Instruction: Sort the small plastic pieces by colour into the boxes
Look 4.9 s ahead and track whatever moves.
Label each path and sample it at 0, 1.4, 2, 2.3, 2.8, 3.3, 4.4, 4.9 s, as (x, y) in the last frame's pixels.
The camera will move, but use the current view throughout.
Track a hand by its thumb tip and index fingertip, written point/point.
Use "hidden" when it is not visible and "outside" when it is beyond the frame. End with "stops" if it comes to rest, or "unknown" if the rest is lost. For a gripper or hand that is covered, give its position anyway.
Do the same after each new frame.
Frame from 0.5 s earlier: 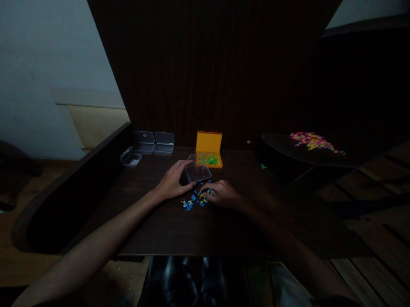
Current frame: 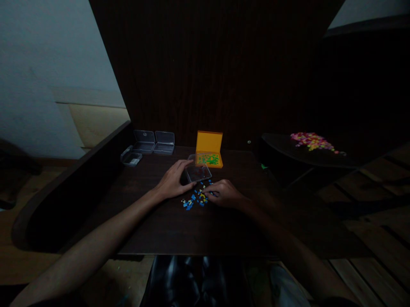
clear plastic box with hinged lid: (198, 172) (200, 174) (206, 179) (205, 178) (196, 170) (196, 171) stops
left hand: (195, 183)/(194, 162) (197, 186)/(198, 165) (200, 192)/(205, 170) (200, 191)/(204, 169) (193, 180)/(191, 160) (193, 180)/(192, 160) (194, 182)/(194, 161) (196, 183)/(196, 163)
right hand: (207, 194)/(201, 195) (208, 185)/(206, 185) (212, 184)/(210, 184) (214, 179)/(212, 181) (205, 193)/(199, 191) (204, 191)/(199, 189) (204, 194)/(202, 194) (208, 181)/(208, 182)

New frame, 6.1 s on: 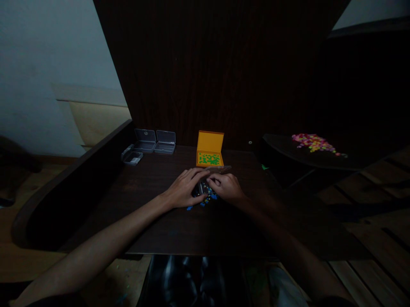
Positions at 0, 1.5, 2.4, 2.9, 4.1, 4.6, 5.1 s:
clear plastic box with hinged lid: (209, 182) (207, 180) (196, 168) (196, 171) stops
left hand: (204, 195)/(211, 173) (205, 194)/(209, 171) (192, 177)/(192, 160) (191, 182)/(191, 167) stops
right hand: (210, 180)/(208, 182) (211, 179)/(208, 179) (222, 172)/(220, 174) (201, 197)/(201, 196) (200, 199)/(198, 197) stops

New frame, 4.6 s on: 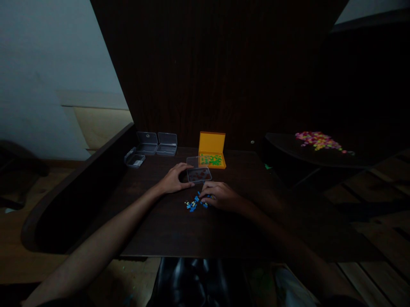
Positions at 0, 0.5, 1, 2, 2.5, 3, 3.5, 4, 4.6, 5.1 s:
right hand: (203, 201)/(198, 199) (203, 199)/(199, 200) (202, 178)/(198, 179) (198, 175)/(192, 174) (196, 175)/(191, 175) (211, 191)/(207, 194) (211, 199)/(206, 200) (211, 200)/(209, 200) (209, 173)/(208, 175) (209, 171)/(206, 173)

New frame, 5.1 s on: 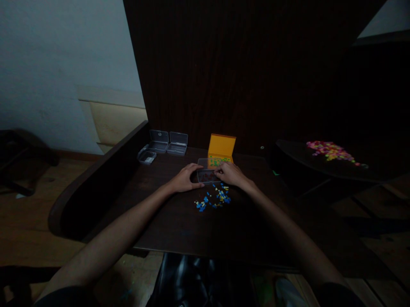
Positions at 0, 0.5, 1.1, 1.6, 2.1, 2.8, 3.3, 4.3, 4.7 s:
right hand: (218, 173)/(215, 175) (219, 200)/(217, 198) (221, 205)/(217, 200) unknown

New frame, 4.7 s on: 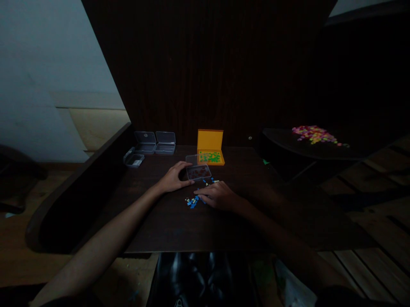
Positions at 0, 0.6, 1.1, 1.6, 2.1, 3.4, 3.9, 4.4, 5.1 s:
right hand: (200, 197)/(194, 194) (199, 196)/(196, 196) (198, 174)/(194, 174) (199, 174)/(195, 174) (199, 190)/(194, 188) (200, 193)/(191, 195) (200, 193)/(193, 192) (200, 193)/(195, 190) (198, 194)/(196, 192)

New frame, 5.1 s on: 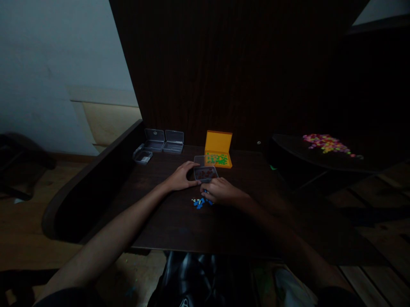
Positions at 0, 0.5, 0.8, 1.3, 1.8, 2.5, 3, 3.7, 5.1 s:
right hand: (204, 195)/(202, 193) (205, 195)/(204, 195) (205, 194)/(205, 195) (209, 186)/(208, 184) (213, 176)/(211, 178) (211, 175)/(210, 176) (213, 175)/(207, 176) (201, 191)/(199, 191) (210, 171)/(206, 171)

